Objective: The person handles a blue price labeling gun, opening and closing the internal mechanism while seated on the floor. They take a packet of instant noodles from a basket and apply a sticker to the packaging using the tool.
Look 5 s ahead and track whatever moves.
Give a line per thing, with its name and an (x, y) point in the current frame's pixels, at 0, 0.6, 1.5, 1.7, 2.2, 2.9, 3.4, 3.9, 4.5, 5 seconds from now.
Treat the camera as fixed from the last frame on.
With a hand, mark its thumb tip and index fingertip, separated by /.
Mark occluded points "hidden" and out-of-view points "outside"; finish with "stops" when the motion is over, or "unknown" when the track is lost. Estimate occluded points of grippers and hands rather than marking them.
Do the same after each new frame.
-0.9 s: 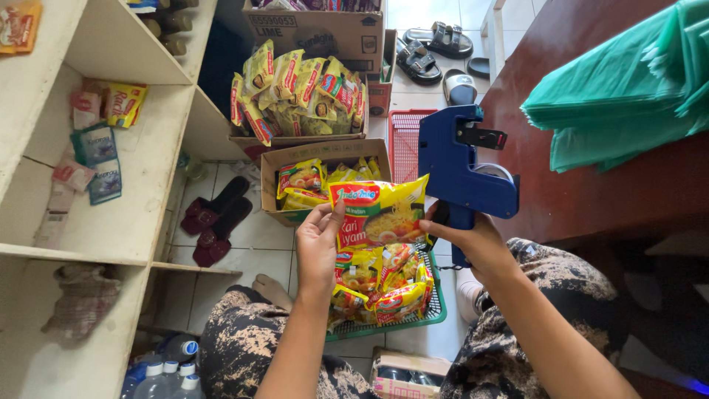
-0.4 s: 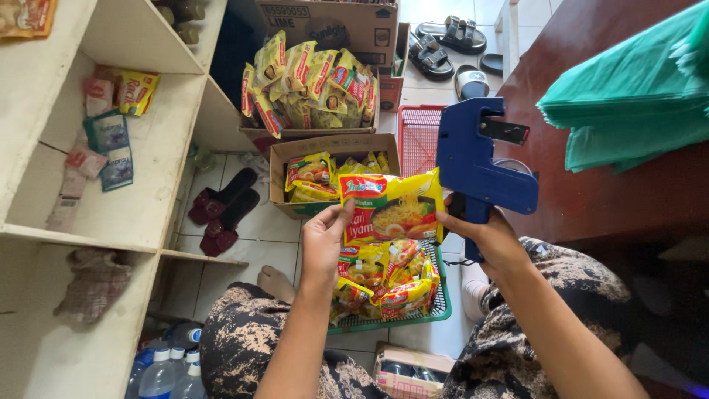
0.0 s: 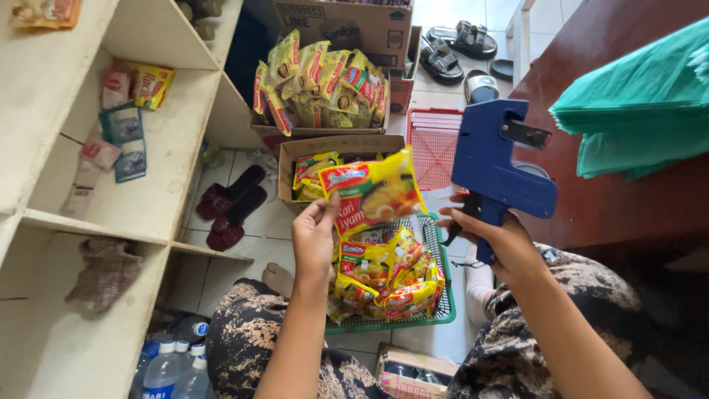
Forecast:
blue price labeling gun: (495, 166) (462, 204) (454, 214) (467, 205) (480, 196) (435, 211) (435, 211) (452, 216) (467, 187) (452, 165)
yellow Indomie noodle packet: (372, 194) (343, 177) (364, 172) (365, 170) (367, 170) (368, 174) (365, 173) (354, 167) (383, 239) (392, 257)
left hand: (337, 198)/(342, 207) (310, 192)/(317, 198) (339, 183)/(348, 189) (336, 181)/(344, 189) (337, 180)/(346, 185) (348, 185)/(354, 200) (346, 187)/(353, 195) (321, 184)/(328, 194) (363, 233)/(361, 243) (337, 220)/(337, 218)
right hand: (461, 216)/(459, 202) (450, 258)/(450, 247) (436, 247)/(445, 230) (445, 247)/(450, 250) (454, 244)/(450, 246) (421, 245)/(428, 227) (420, 252)/(428, 236) (439, 258)/(446, 245) (444, 230)/(446, 229) (431, 211)/(430, 209)

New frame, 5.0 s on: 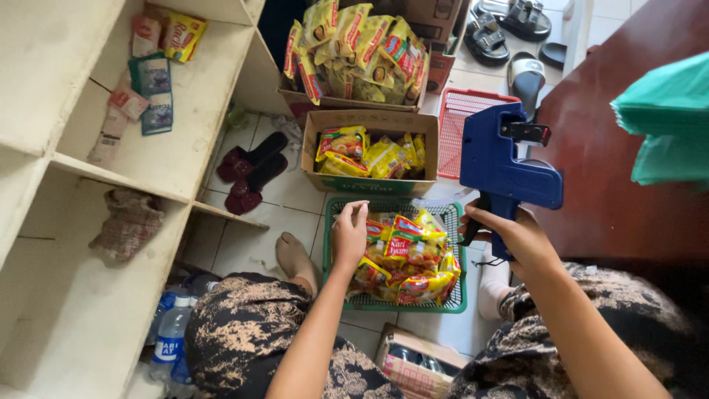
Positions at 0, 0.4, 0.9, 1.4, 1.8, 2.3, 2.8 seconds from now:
blue price labeling gun: (502, 164) (474, 157) (470, 152) (484, 166) (494, 168) (535, 170) (512, 168)
yellow Indomie noodle packet: (343, 165) (343, 165) (353, 164) (378, 150) (425, 195) (483, 190) (505, 171)
left hand: (365, 206)/(365, 205) (338, 175)/(333, 159) (343, 174)/(336, 166) (356, 141)/(348, 143) (374, 168)/(374, 172) (412, 174)/(408, 162) (475, 178)/(456, 156)
right hand: (472, 211)/(469, 208) (447, 199)/(444, 194) (446, 195)/(440, 197) (457, 202)/(450, 198) (470, 207)/(460, 203) (490, 217)/(481, 205) (471, 214)/(493, 192)

